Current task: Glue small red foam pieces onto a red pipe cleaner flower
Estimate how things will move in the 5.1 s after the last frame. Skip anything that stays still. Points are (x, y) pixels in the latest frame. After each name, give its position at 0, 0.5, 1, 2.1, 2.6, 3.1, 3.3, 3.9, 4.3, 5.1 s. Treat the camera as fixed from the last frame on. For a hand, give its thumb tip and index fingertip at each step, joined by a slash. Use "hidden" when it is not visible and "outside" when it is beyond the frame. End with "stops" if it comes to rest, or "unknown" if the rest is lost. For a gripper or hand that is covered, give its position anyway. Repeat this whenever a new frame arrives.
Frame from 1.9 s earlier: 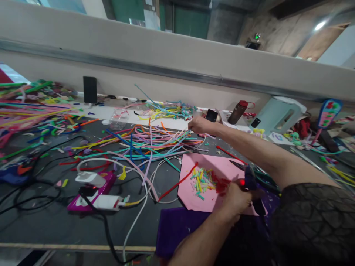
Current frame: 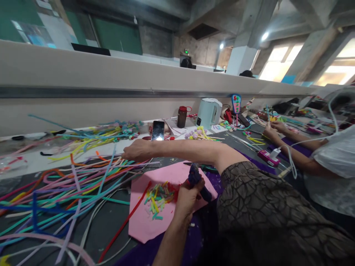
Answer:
blue hot glue gun: (195, 177) (202, 188) (190, 177) (179, 170) (174, 163) (173, 171) (175, 170) (187, 168) stops
dark green-handled scissors: (210, 165) (210, 165) (210, 165) (210, 165) (210, 165) (210, 165) (210, 165) (210, 165) (208, 166) (205, 161)
left hand: (204, 181)/(202, 177) (201, 179)/(198, 178) (196, 177)/(192, 173) (190, 171)/(186, 165) (192, 172)/(188, 167) (186, 172)/(187, 167) (187, 173)/(188, 167) (200, 178)/(198, 170) (200, 178)/(197, 171) (200, 179)/(198, 173)
right hand: (130, 157)/(128, 159) (164, 181)/(164, 177) (188, 168)/(186, 167) (196, 188)/(192, 181) (193, 183)/(191, 170) (209, 205)/(212, 212) (215, 221)/(217, 229) (211, 204)/(205, 198) (217, 173)/(211, 164) (214, 166)/(207, 155)

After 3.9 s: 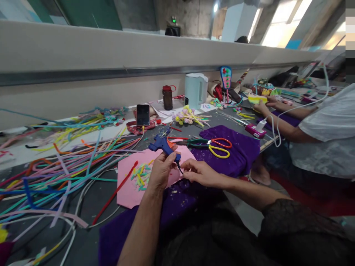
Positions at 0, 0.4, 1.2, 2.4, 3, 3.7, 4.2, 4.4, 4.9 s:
dark green-handled scissors: (195, 143) (191, 144) (189, 138) (196, 130) stops
red and yellow scissors: (215, 146) (215, 146) (215, 146) (220, 146) (222, 144) (223, 146) (222, 146) (222, 146) (219, 147)
right hand: (186, 175)/(182, 170) (199, 149)/(194, 141) (198, 143)/(191, 134) (204, 143)/(206, 140) (205, 139)/(207, 139) (205, 140)/(206, 141) (205, 139)/(204, 136) (204, 141)/(203, 139) (207, 129)/(206, 128)

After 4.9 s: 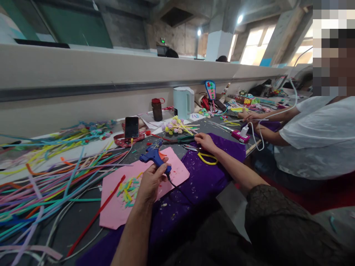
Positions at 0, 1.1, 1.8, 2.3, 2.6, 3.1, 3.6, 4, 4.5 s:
blue hot glue gun: (153, 155) (150, 157) (150, 155) (145, 160) (139, 158) (140, 159) (140, 158) (140, 156) (144, 154)
long translucent glue stick: hidden (222, 126) (221, 126) (186, 142) (163, 156) (175, 152) (183, 163) (187, 153) (197, 151)
left hand: (166, 165)/(168, 161) (164, 163)/(165, 158) (164, 163)/(165, 158) (155, 163)/(161, 158) (156, 164)/(157, 158) (156, 164)/(156, 159) (154, 164)/(153, 163) (155, 166)/(146, 158) (158, 165)/(145, 158)
right hand: (196, 138)/(194, 138) (212, 131)/(212, 131) (213, 133)/(211, 133) (185, 141)/(181, 138) (169, 147)/(160, 146) (165, 157)/(159, 151) (163, 166)/(155, 162) (165, 161)/(158, 157) (174, 155)/(168, 151)

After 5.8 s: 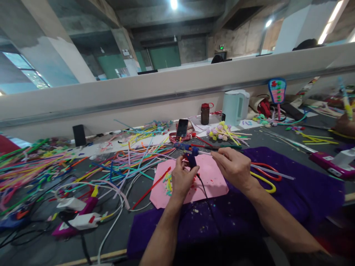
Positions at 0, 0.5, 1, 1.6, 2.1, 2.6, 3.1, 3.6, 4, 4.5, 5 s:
blue hot glue gun: (190, 154) (191, 154) (193, 155) (197, 156) (199, 156) (197, 156) (200, 157) (197, 157) (198, 156) (199, 157) (195, 156)
long translucent glue stick: (248, 164) (252, 165) (249, 166) (251, 170) (251, 172) (249, 172) (251, 177) (250, 176) (251, 178) (252, 177) (246, 172)
left hand: (197, 167)/(188, 156) (197, 168)/(188, 157) (198, 170)/(191, 158) (201, 172)/(193, 158) (202, 173)/(195, 158) (200, 171)/(192, 158) (203, 173)/(195, 159) (200, 172)/(192, 159) (200, 173)/(194, 159) (202, 174)/(195, 160) (200, 170)/(192, 158)
right hand: (218, 158)/(211, 154) (217, 158)/(215, 155) (215, 159)/(216, 158) (214, 160)/(217, 161) (215, 160)/(217, 165) (212, 160)/(213, 156) (213, 159)/(213, 163) (214, 161)/(216, 159) (214, 160)/(214, 160) (213, 160)/(214, 164) (203, 176)/(205, 176)

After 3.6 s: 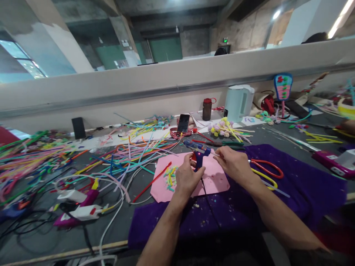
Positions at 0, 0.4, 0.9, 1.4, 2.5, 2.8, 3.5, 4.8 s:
blue hot glue gun: (199, 152) (199, 152) (200, 152) (196, 151) (214, 151) (214, 152) (212, 155) (212, 152)
long translucent glue stick: (252, 173) (253, 174) (254, 174) (248, 168) (268, 148) (271, 164) (269, 159) (272, 158)
red pipe cleaner: (153, 182) (153, 182) (153, 182) (153, 182) (153, 182) (163, 172) (156, 159) (187, 176)
left hand: (201, 168)/(193, 154) (201, 169)/(195, 155) (202, 169)/(196, 156) (202, 165)/(193, 153) (162, 157)/(168, 159) (160, 172)/(160, 171) (155, 165)/(155, 164) (186, 163)/(187, 162)
right hand: (216, 157)/(218, 155) (215, 156)/(215, 156) (215, 156)/(216, 160) (204, 172)/(206, 172) (211, 159)/(207, 158) (209, 162)/(206, 160) (209, 165)/(205, 165) (208, 162)/(205, 161)

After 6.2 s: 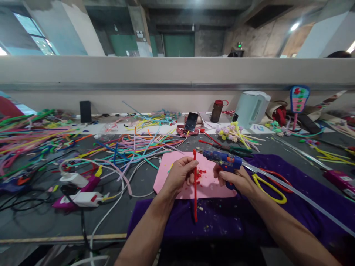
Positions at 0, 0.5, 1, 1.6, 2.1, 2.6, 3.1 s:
right hand: (219, 173)/(215, 171) (218, 173)/(216, 174) (218, 172)/(216, 174) (216, 174)/(215, 176) (217, 173)/(217, 178) stops

